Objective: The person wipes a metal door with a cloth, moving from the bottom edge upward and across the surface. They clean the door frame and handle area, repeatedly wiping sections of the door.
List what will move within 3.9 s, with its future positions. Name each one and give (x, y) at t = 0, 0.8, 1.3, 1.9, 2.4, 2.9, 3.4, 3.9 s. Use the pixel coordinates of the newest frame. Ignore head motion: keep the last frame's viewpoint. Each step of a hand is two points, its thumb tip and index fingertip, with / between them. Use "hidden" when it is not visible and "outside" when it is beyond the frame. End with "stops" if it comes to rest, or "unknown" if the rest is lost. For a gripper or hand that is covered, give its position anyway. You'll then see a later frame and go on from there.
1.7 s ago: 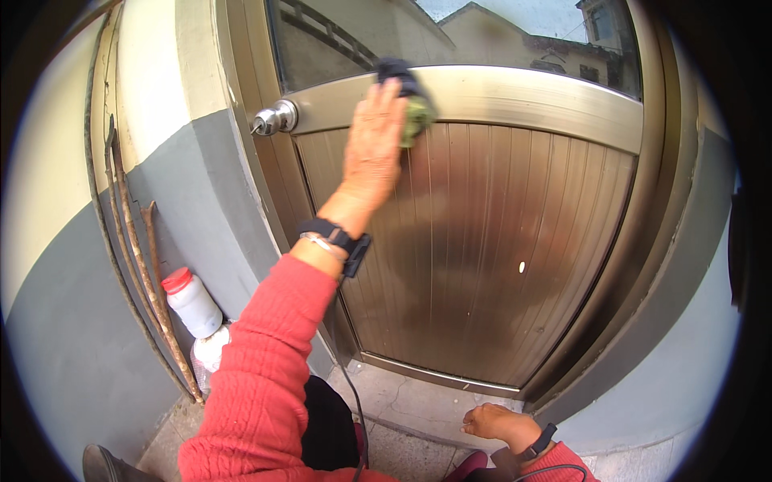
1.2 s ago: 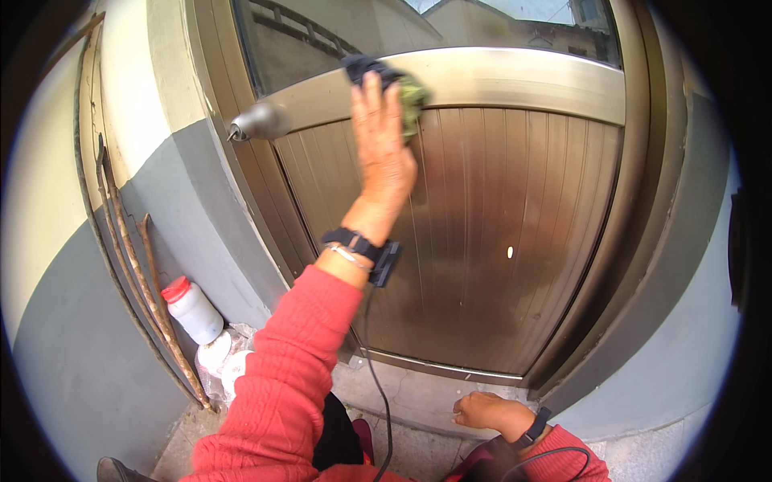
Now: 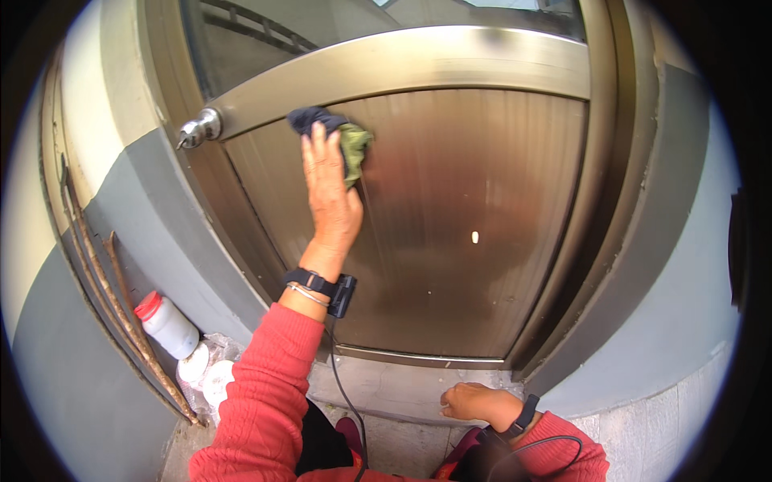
navy and green cloth: (337, 140) (552, 126) (539, 246) (500, 324) (478, 121) (468, 312) (469, 224) (463, 207)
left hand: (335, 183)/(334, 127) (533, 155)/(569, 130) (526, 271)/(549, 251) (485, 335)/(504, 326) (454, 138)/(491, 114) (457, 328)/(476, 318) (450, 243)/(474, 229) (445, 231)/(468, 216)
right hand: (441, 413)/(450, 407) (439, 412)/(448, 405) (439, 428)/(446, 426) (438, 425)/(449, 416) (441, 426)/(451, 418) (440, 430)/(451, 420) (443, 423)/(453, 415) (446, 428)/(456, 418)

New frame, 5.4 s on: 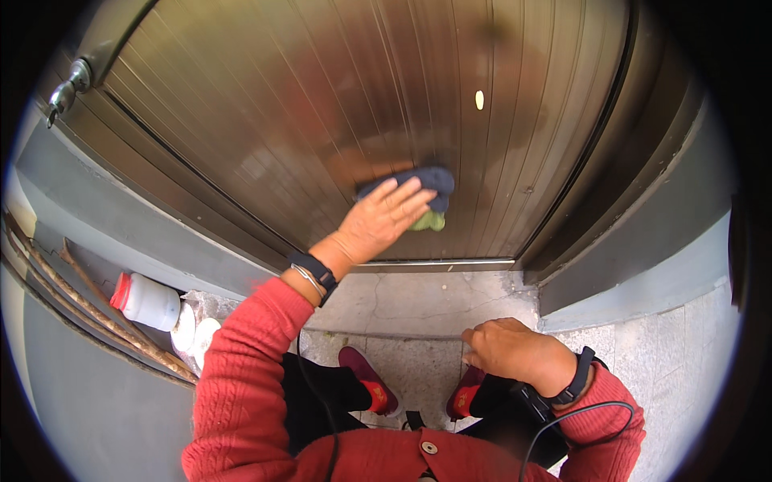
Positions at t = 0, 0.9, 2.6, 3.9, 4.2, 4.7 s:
navy and green cloth: (416, 196) (266, 17) (327, 174) (338, 254) (360, 263) (438, 240)
left hand: (407, 216)/(429, 201) (239, 18)/outside (336, 204)/(327, 170) (363, 252)/(341, 253) (376, 257)/(362, 255) (449, 231)/(446, 220)
right hand: (466, 360)/(476, 347) (469, 352)/(473, 335) (472, 355)/(476, 336) (475, 361)/(477, 345) (480, 365)/(486, 352) (482, 359)/(490, 347)

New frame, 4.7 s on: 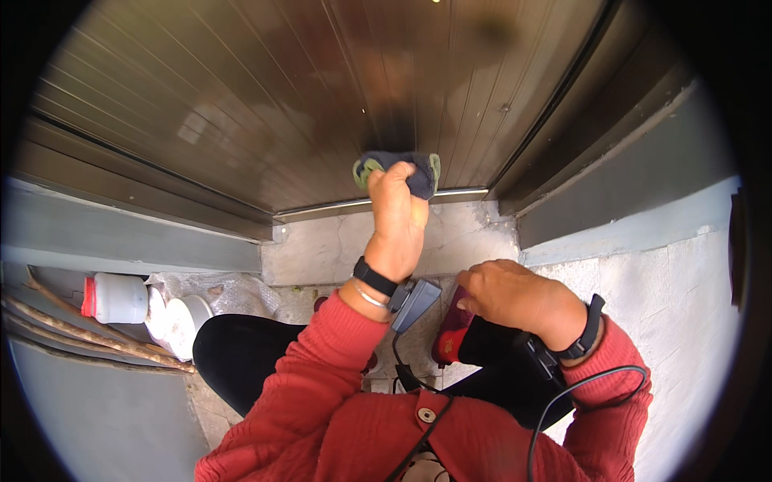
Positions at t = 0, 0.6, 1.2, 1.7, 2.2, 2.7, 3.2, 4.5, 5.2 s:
navy and green cloth: (398, 172) (330, 33) (416, 188) outside (497, 87) (472, 146) hidden (528, 83) (585, 114)
left hand: (411, 161)/(406, 148) (341, 86)/(350, 33) (404, 207)/(425, 193) (421, 13)/outside (479, 116)/(510, 108) (463, 166)/(484, 156) unknown
right hand: (464, 306)/(471, 290) (463, 304)/(476, 292) (453, 311)/(465, 298) (453, 301)/(467, 289) (462, 309)/(461, 303) (460, 300)/(452, 297) (454, 297)/(452, 292) (473, 246)/(475, 230) (626, 95)/(622, 54)

